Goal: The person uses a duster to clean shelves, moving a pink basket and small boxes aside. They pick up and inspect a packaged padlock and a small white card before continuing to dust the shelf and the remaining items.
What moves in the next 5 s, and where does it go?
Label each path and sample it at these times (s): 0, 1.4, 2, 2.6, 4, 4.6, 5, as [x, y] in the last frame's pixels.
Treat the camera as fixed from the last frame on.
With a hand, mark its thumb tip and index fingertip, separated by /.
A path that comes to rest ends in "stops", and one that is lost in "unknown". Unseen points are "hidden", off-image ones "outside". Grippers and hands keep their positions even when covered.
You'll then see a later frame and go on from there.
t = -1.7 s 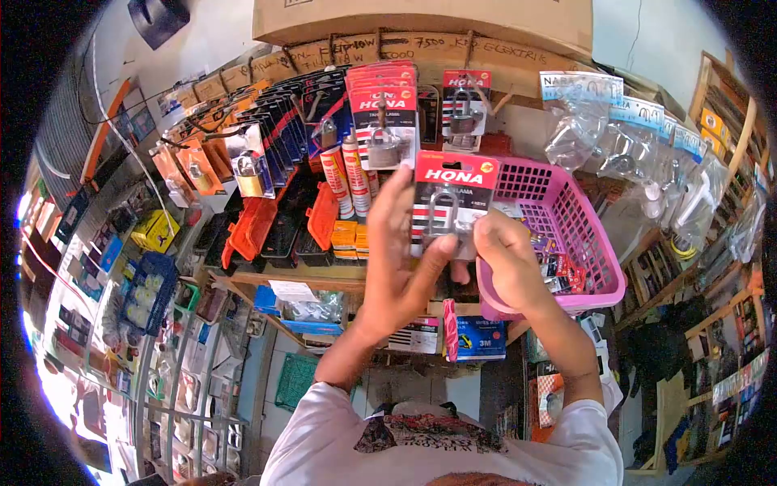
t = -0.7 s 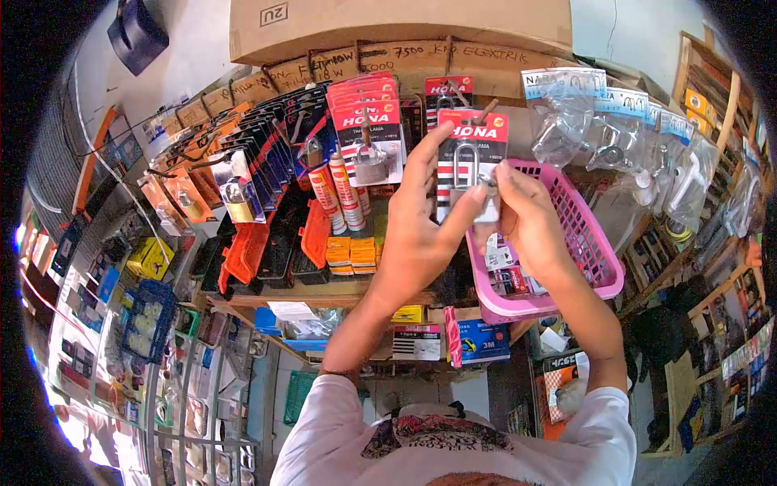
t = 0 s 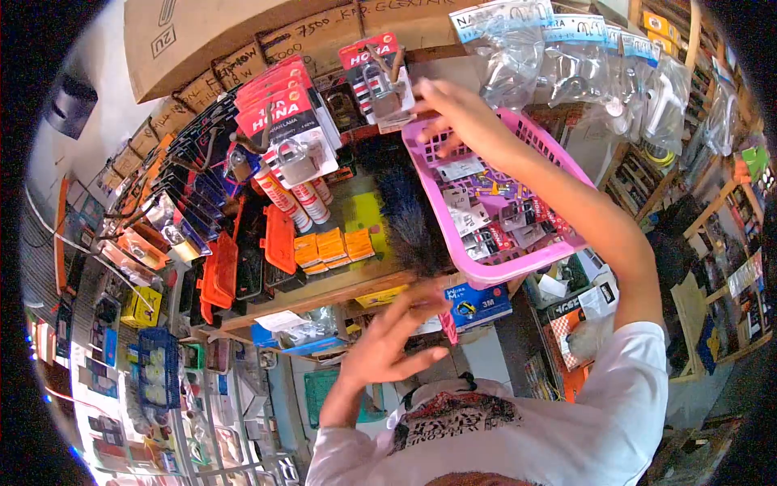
red HONA packaged padlock: hidden [514, 289] [454, 370] [413, 349] [419, 324] hidden hidden
black feather duster with pink handle: [413, 228] [413, 228] [413, 228] [408, 228] [492, 346] [516, 366] [535, 358]
left hand: [443, 348]/[446, 304] [427, 360]/[447, 343] [449, 377]/[464, 380] [402, 348]/[427, 338] [410, 326]/[432, 304] [481, 345]/[500, 329] [488, 353]/[504, 345]
right hand: [424, 91]/[415, 104] [529, 300]/[534, 278] [456, 373]/[455, 353] [429, 284]/[412, 293] [549, 385]/[543, 373] [570, 387]/[563, 380] [581, 388]/[575, 380]

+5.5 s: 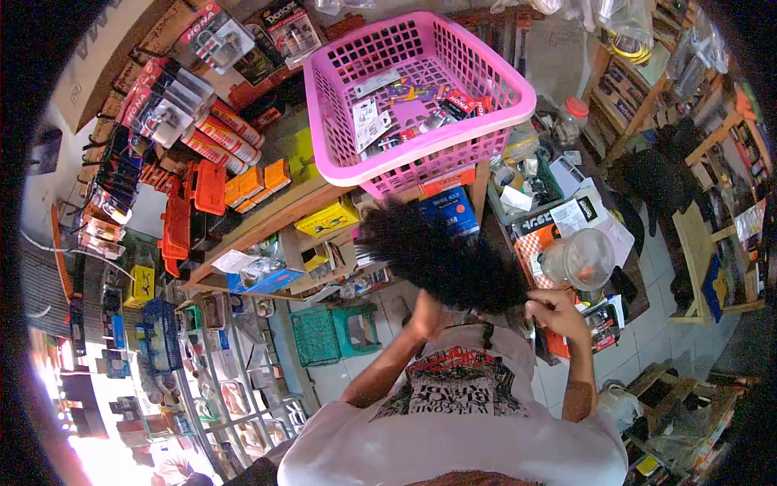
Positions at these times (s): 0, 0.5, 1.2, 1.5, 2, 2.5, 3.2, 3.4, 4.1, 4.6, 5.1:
red HONA packaged padlock: hidden hidden hidden [357, 256] [369, 263] [367, 228] [376, 232] [378, 233] [383, 231] [378, 236] [380, 239]
black feather duster with pink handle: [449, 264] [446, 253] [422, 273] [424, 264] [429, 261] [423, 278] [429, 268] [414, 286] [413, 290] [408, 291] [413, 296]
left hand: [429, 270]/[458, 264] [437, 274]/[466, 272] [386, 262]/[414, 246] [351, 254]/[377, 232] [346, 248]/[373, 222] [344, 235]/[374, 212] [339, 245]/[371, 218] [350, 249]/[377, 221] [359, 244]/[383, 220] [357, 249]/[379, 224] [357, 252]/[384, 227]
right hand: [530, 306]/[526, 304] [510, 309]/[509, 320] [498, 321]/[499, 324] [500, 319]/[497, 323] [503, 318]/[499, 320] [506, 322]/[500, 316] [510, 319]/[505, 311] [503, 323]/[497, 313] [501, 325]/[497, 319] [496, 325]/[497, 326] [500, 326]/[498, 330]

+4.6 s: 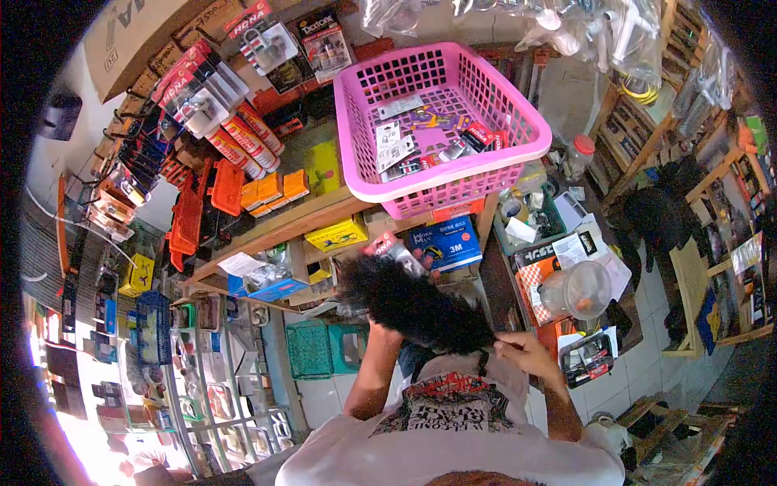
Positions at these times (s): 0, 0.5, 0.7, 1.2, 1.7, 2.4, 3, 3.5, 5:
black feather duster with pink handle: [419, 309] [423, 313] [423, 309] [428, 310] [429, 312] [433, 302] [429, 326] [440, 325] [447, 306]
left hand: [372, 265]/[396, 242] [372, 267]/[400, 246] [371, 268]/[405, 248] [387, 260]/[408, 243] [381, 261]/[405, 243] [370, 263]/[402, 243] [369, 265]/[397, 245] [363, 265]/[395, 246] [371, 258]/[405, 242]
right hand: [498, 348]/[498, 349] [501, 348]/[499, 352] [501, 348]/[497, 352] [507, 346]/[505, 353] [507, 349]/[502, 342] [509, 347]/[504, 339] [512, 351]/[505, 339] [528, 344]/[520, 336] [528, 344]/[522, 334]

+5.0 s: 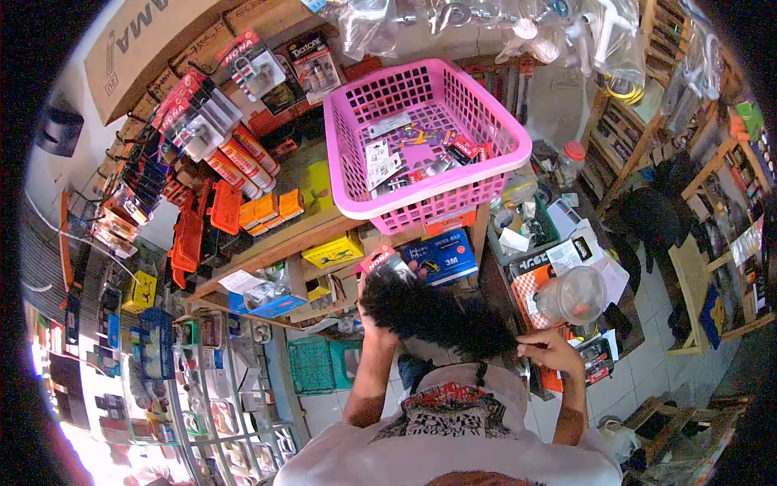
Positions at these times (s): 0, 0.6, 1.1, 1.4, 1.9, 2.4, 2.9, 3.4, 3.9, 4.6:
red HONA packaged padlock: [385, 265] [373, 264] [377, 259] [371, 262] [385, 259] [383, 258] [378, 261] [385, 282] stops
black feather duster with pink handle: [439, 317] [443, 302] [442, 306] [447, 297] [442, 311] [442, 309] [439, 310] [451, 287] [450, 284] [457, 277]
left hand: [362, 273]/[395, 256] [356, 271]/[386, 251] [360, 267]/[388, 247] [372, 263]/[391, 247] [365, 264]/[394, 248] [365, 264]/[393, 248] [370, 265]/[390, 251] [369, 266]/[401, 251] [389, 288]/[401, 264] [392, 309]/[392, 267]
right hand: [521, 351]/[516, 342] [523, 348]/[517, 337] [522, 342]/[517, 331] [523, 341]/[517, 333] [524, 343]/[518, 335] [524, 342]/[518, 334] [522, 341]/[517, 332] [523, 337]/[517, 327] [523, 333]/[516, 324] [523, 337]/[516, 334]

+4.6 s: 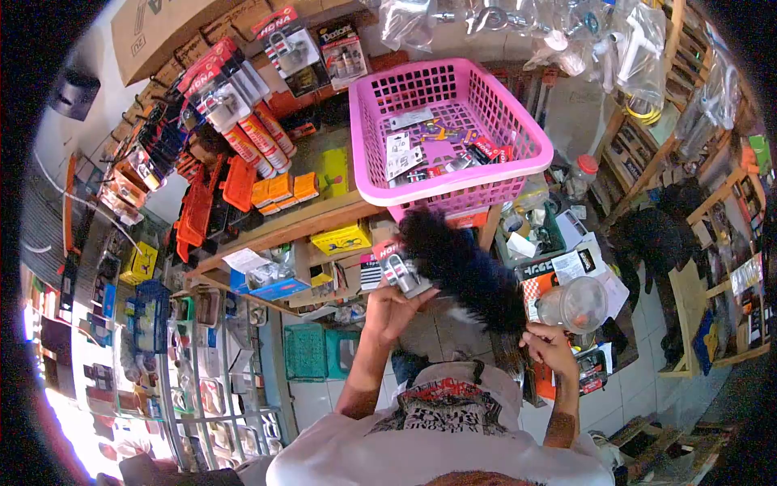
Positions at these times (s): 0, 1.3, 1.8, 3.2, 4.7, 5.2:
red HONA packaged padlock: [401, 267] [382, 272] [342, 270] [264, 262] [259, 56] [266, 72]
black feather duster with pink handle: [466, 275] [455, 281] [391, 315] [331, 168] [333, 160] [333, 160]
left hand: [402, 299]/[405, 257] [374, 262]/[386, 257] [310, 278]/[332, 249] [243, 264]/[262, 243] [284, 126]/[232, 75] [298, 147]/[248, 96]
right hand: [526, 340]/[519, 335] [524, 344]/[521, 349] [470, 354]/[468, 348] [348, 244]/[357, 201] [265, 75]/[265, 68] [272, 85]/[270, 89]

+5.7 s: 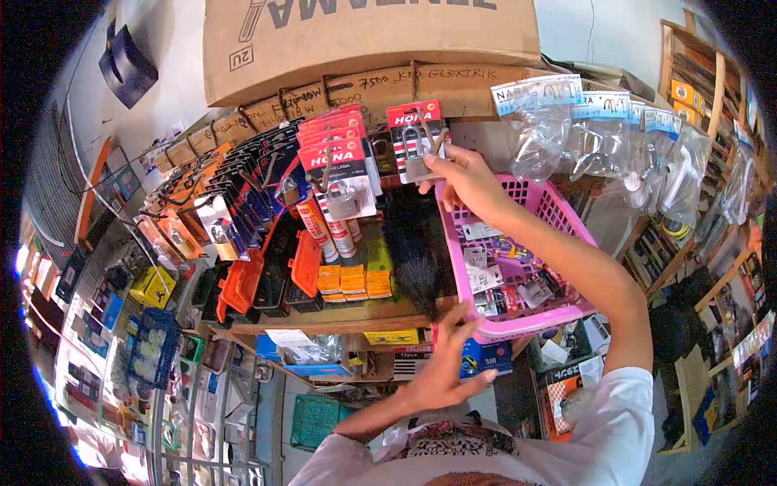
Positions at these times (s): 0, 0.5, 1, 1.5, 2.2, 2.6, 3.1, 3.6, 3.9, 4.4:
red HONA packaged padlock: hidden hidden [562, 277] [557, 279] [548, 265] [452, 412] [416, 409] [396, 420] [404, 430] [351, 405]
black feather duster with pink handle: [415, 258] [415, 258] [415, 258] [415, 258] [415, 258] [415, 258] [415, 258] [410, 274] [411, 275] [438, 312]
left hand: [490, 371]/[475, 314] [440, 382]/[443, 372] [418, 415]/[420, 413] [414, 418]/[416, 418] [421, 412]/[426, 406] [441, 411]/[463, 404] [421, 400]/[439, 405] [402, 406]/[425, 416] [412, 414]/[434, 422] [339, 384]/[360, 383]
right hand: [428, 160]/[419, 165] [467, 205]/[460, 192] [533, 272]/[532, 260] [553, 284]/[550, 268] [565, 274]/[573, 266] [478, 412]/[478, 404] [477, 384]/[485, 367] [464, 342]/[437, 347] [445, 332]/[425, 333] [447, 393]/[441, 391]

